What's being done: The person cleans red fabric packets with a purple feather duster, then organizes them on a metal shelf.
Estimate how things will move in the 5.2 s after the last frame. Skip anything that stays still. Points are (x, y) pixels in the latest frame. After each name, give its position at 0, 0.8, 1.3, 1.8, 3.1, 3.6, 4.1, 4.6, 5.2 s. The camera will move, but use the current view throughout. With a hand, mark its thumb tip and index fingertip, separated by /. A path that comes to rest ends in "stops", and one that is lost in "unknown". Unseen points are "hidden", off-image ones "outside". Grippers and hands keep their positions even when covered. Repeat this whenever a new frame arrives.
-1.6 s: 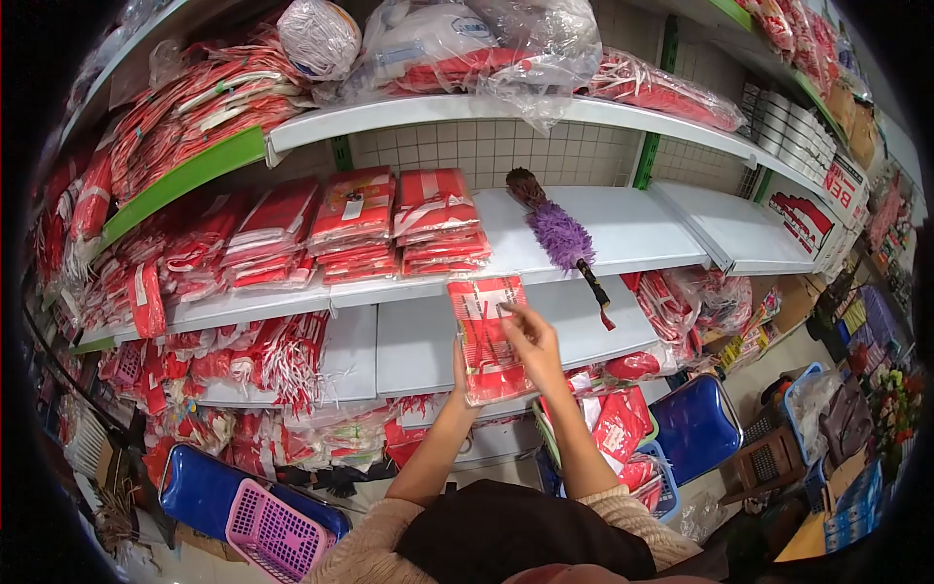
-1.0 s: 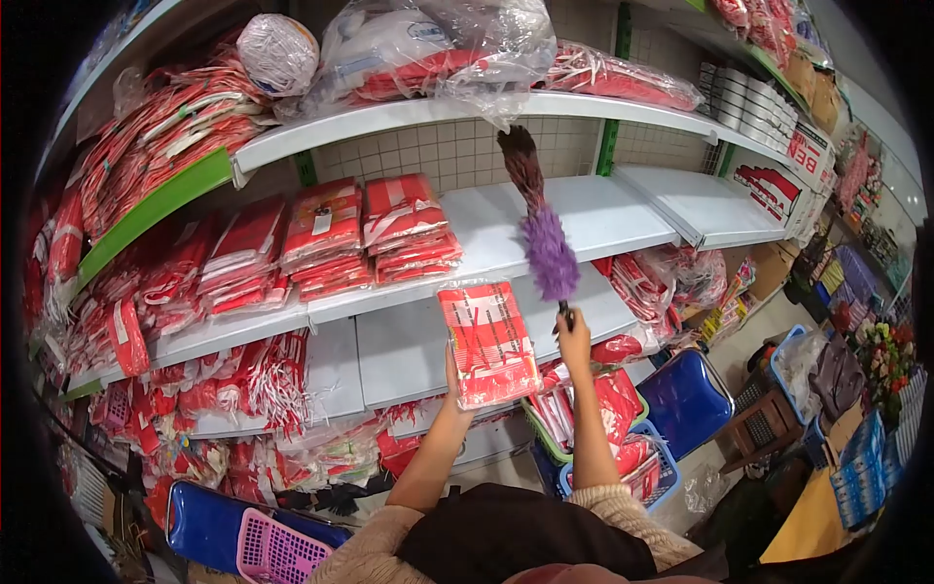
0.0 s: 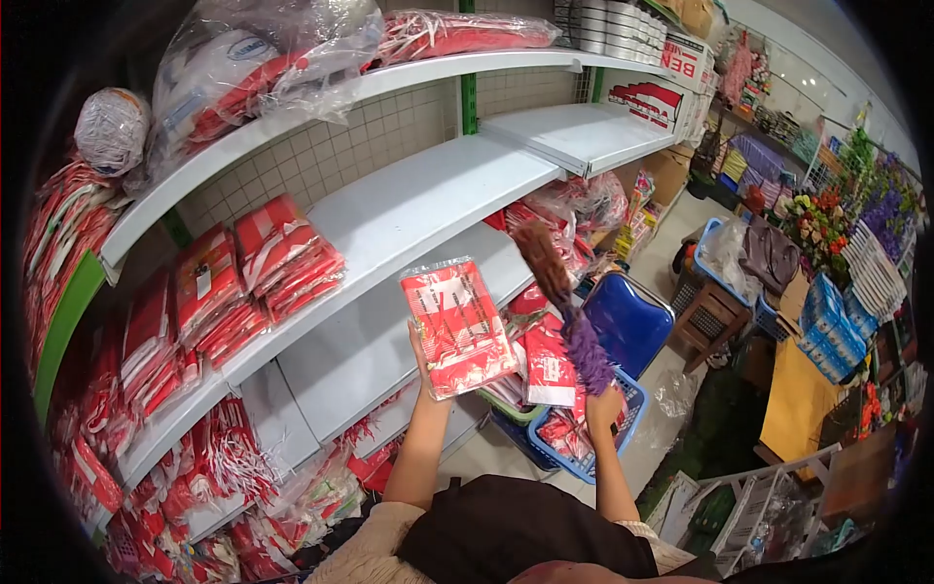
purple and brown feather duster: (579, 336) (562, 358) (558, 342) (519, 331) (405, 230) stops
red and white fabric packet: (458, 328) (475, 338) (475, 336) (445, 346) (340, 335) (282, 229) (274, 233) stops
left hand: (413, 320)/(448, 301) (435, 325)/(469, 312) (432, 323)/(468, 312) (396, 332)/(434, 315) (278, 360)/(300, 339) (243, 290)/(226, 265) (248, 301)/(236, 278) (321, 344)/(309, 319) (523, 407)/(527, 385)
right hand: (593, 382)/(597, 382) (590, 389)/(597, 383) (586, 374)/(589, 373) (559, 344)/(568, 334) (351, 338)/(350, 316) (283, 206)/(300, 176) (286, 223)/(294, 208) (345, 330)/(340, 319) (538, 407)/(536, 401)

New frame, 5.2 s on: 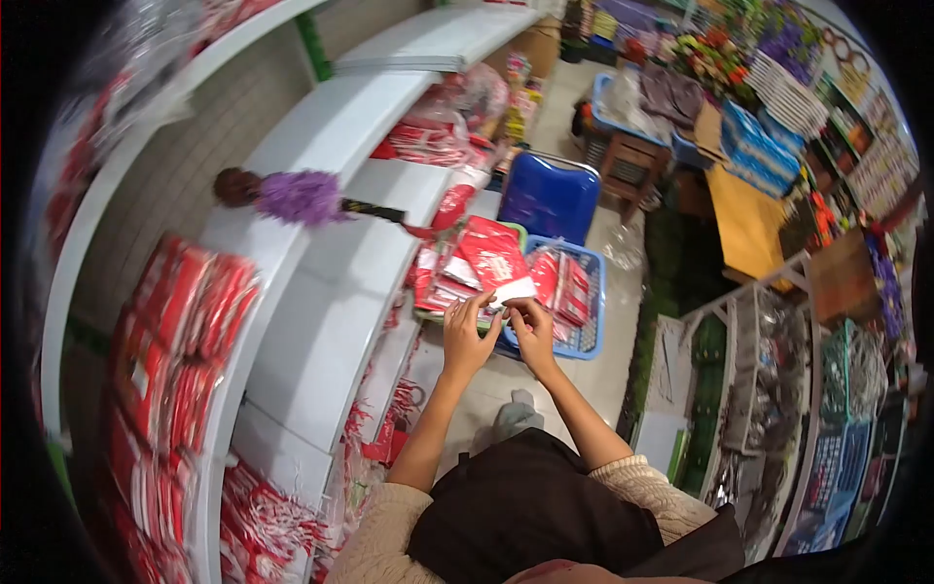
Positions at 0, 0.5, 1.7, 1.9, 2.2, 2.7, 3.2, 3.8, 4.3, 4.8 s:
purple and brown feather duster: (298, 197) (298, 197) (298, 197) (298, 197) (298, 197) (298, 197) (298, 197) (298, 197) (295, 199) (402, 270)
red fabric packet with gold eagle emblem: hidden (589, 269) (595, 267) (598, 263) (591, 259) (585, 233) (476, 234) (313, 348) (312, 388) (316, 378)
left hand: (498, 317)/(492, 294) (565, 323)/(562, 306) (589, 305)/(588, 305) (585, 288)/(585, 294) (569, 271)/(580, 282) (539, 237)/(561, 248) (428, 269)/(457, 234) (271, 380)/(292, 317) (256, 408)/(268, 344) (255, 395)/(268, 333)
right hand: (513, 310)/(507, 305) (574, 326)/(574, 320) (590, 307)/(590, 301) (596, 298)/(596, 288) (590, 287)/(590, 279) (572, 280)/(569, 261) (495, 322)/(485, 301) (376, 393)/(363, 388) (350, 219)/(359, 208) (451, 321)/(459, 299)

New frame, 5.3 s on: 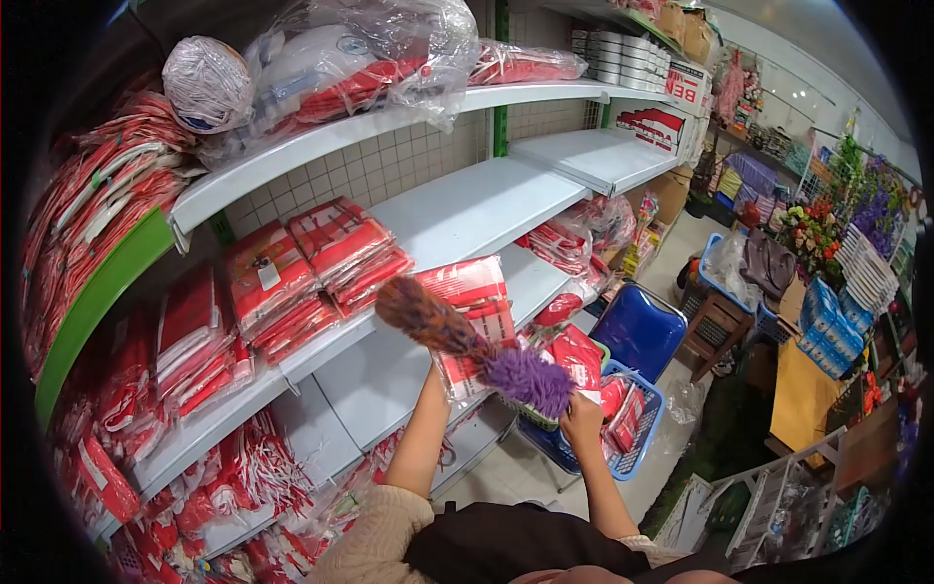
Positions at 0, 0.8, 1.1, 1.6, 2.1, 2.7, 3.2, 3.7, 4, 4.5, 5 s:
purple and brown feather duster: (514, 372) (566, 372) (587, 373) (591, 400) (572, 382) (513, 374) (477, 253) (438, 230) (446, 231) stops
red fabric packet with gold eagle emblem: (467, 324) (460, 338) (456, 333) (452, 332) (449, 326) (439, 302) (391, 338) (393, 360) (405, 356) (452, 318) (432, 341)
left hand: (439, 304)/(462, 283) (483, 336)/(470, 303) (486, 340)/(471, 306) (485, 352)/(472, 319) (476, 324)/(466, 296) (433, 301)/(439, 285) (352, 311)/(372, 291) (349, 329)/(369, 308) (370, 332)/(392, 313) (398, 326)/(405, 310) (377, 336)/(431, 301)
right hand: (566, 402)/(570, 398) (587, 424)/(593, 421) (587, 435)/(590, 429) (588, 453)/(592, 450) (573, 433)/(579, 433) (553, 386)/(560, 385) (515, 299)/(524, 280) (473, 253)/(474, 236) (439, 317)/(436, 304) (465, 301)/(453, 286) (432, 351)/(419, 332)

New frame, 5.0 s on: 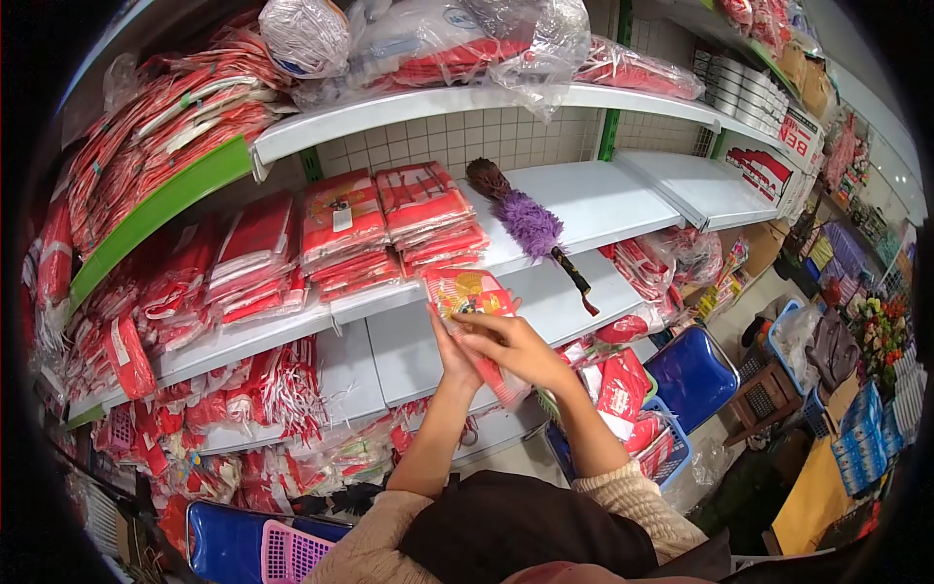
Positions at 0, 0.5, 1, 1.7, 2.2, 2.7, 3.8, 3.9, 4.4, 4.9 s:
purple and brown feather duster: (527, 222) (532, 224) (604, 314) (612, 390) (598, 401) (603, 410) (565, 238) (551, 228) stops
red fabric packet with gold eagle emblem: (479, 324) (487, 344) hidden hidden (566, 333) (556, 323) (491, 316) (485, 319) (464, 323) (426, 198)
right hand: (475, 333)/(468, 312) (562, 290)/(567, 291) (615, 379)/(616, 378) (630, 445)/(637, 451) (631, 453)/(635, 457) (627, 458)/(630, 464) (597, 303)/(593, 276) (584, 284)/(580, 262) (497, 298)/(498, 286) (456, 162)/(461, 152)

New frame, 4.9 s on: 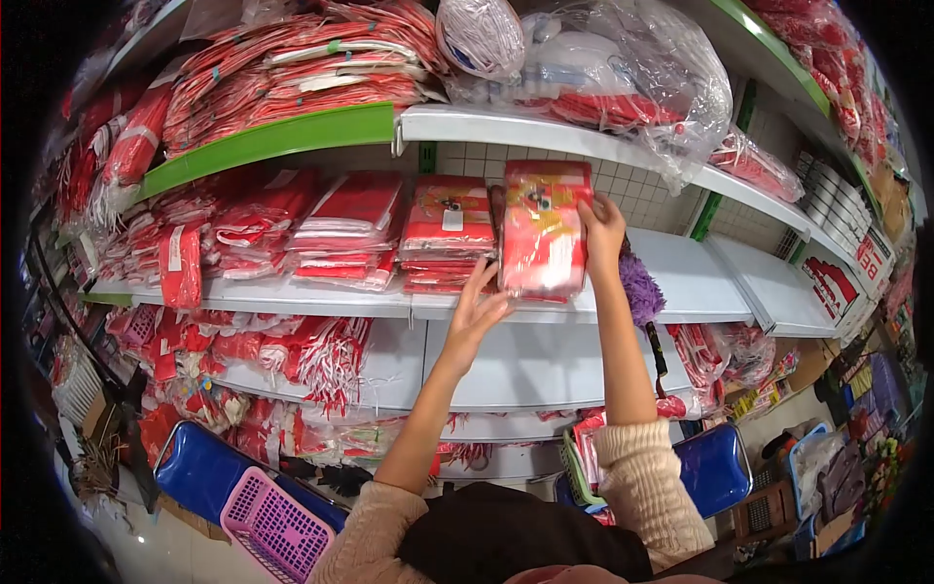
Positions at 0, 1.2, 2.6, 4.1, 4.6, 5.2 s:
red fabric packet with gold eagle emblem: hidden hidden (659, 534) (761, 460) (749, 414) (664, 359)
left hand: (502, 305)/(487, 262) (606, 393)/(613, 369) (637, 536)/(640, 535) (743, 445)/(754, 446) (723, 403)/(739, 400) (629, 351)/(658, 352)
right hand: (580, 204)/(585, 195) (627, 382)/(616, 367) (636, 540)/(639, 546) (745, 508)/(755, 502) (738, 474)/(751, 463) (676, 420)/(682, 403)

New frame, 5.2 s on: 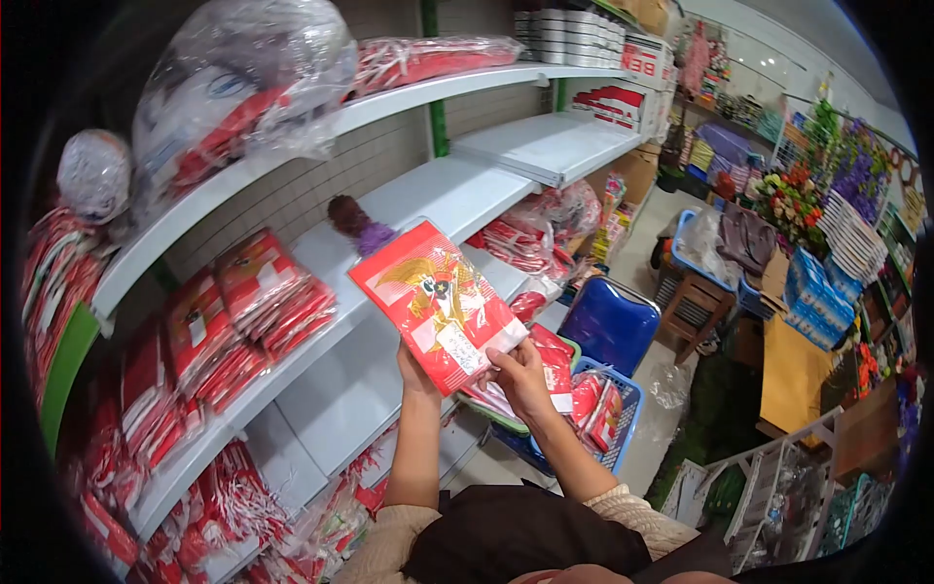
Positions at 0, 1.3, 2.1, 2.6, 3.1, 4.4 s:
purple and brown feather duster: (376, 239) (486, 349) (527, 376) (537, 360) (545, 376) (458, 296)
red fabric packet with gold eagle emblem: (438, 305) (413, 377) (479, 321) (488, 307) (497, 304) (395, 361)
left hand: (400, 324)/(431, 301) (362, 366)/(400, 352) (436, 311)/(463, 306) (453, 303)/(476, 295) (463, 301)/(486, 297) (349, 365)/(369, 347)
right hand: (491, 351)/(490, 329) (493, 414)/(498, 416) (577, 412)/(585, 414) (583, 392)/(590, 394) (596, 393)/(602, 393) (504, 343)/(508, 335)

